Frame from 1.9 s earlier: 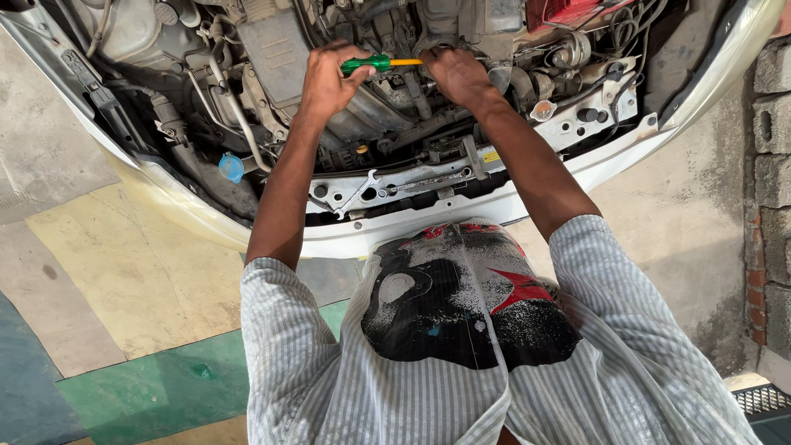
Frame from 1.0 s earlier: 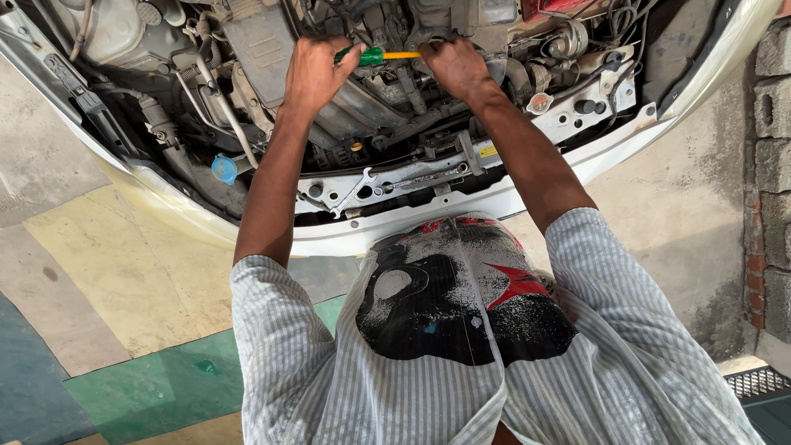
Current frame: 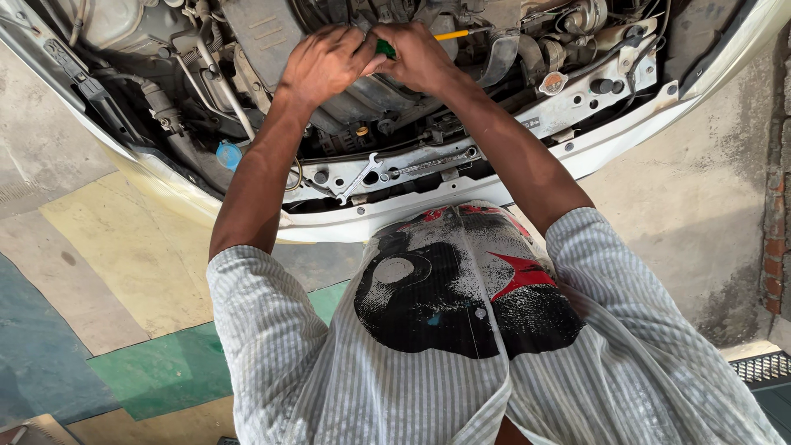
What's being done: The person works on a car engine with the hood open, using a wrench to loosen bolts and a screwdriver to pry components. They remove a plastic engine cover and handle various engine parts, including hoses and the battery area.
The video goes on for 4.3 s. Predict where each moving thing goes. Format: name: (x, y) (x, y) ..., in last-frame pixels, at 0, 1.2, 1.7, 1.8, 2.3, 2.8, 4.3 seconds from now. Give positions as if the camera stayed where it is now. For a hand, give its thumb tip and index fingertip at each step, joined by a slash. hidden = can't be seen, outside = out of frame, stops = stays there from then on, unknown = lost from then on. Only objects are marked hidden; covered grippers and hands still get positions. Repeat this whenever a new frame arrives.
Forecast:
green-handled screwdriver with yellow shaft: (435, 37) (428, 49) (434, 163) (453, 177) (479, 188) (505, 154) (513, 167)
left hand: (379, 59)/(364, 45) (379, 76)/(368, 57) (398, 196)/(394, 181) (419, 206)/(416, 188) (442, 211)/(442, 190) (462, 178)/(464, 167) (417, 85)/(391, 84)
right hand: (373, 67)/(377, 46) (385, 74)/(378, 56) (478, 169)/(485, 155) (491, 174)/(507, 158) (527, 169)/(529, 158) (555, 133)/(556, 122) (571, 114)/(572, 105)

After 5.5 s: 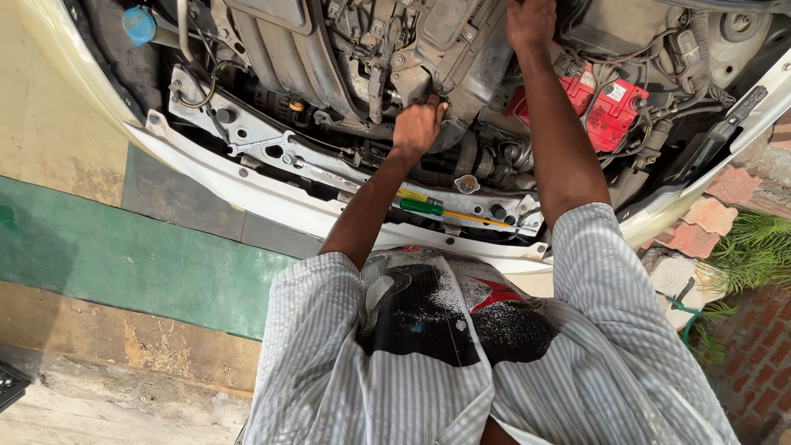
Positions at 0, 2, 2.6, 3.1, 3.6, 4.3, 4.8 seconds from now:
left hand: (445, 104)/(433, 104) (452, 122)/(444, 121) (452, 123)/(444, 124) (451, 120)/(444, 121) (461, 111)/(431, 87) (467, 102)/(453, 87) (468, 97)/(457, 84)

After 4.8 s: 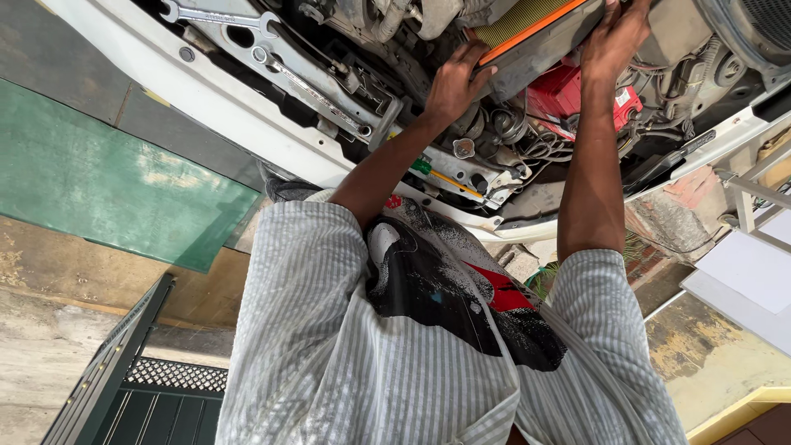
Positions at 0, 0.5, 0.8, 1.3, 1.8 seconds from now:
gray plastic air filter housing with orange filter: (536, 37) (535, 40) (540, 65) (542, 76) (532, 75)
left hand: (493, 67)/(486, 45) (491, 65)/(481, 42) (478, 91)/(472, 68) (479, 104)/(473, 68) (464, 81)/(472, 54)
right hand: (618, 4)/outside (620, 4)/(625, 4) (612, 30)/(624, 36) (611, 54)/(624, 56) (612, 47)/(628, 47)

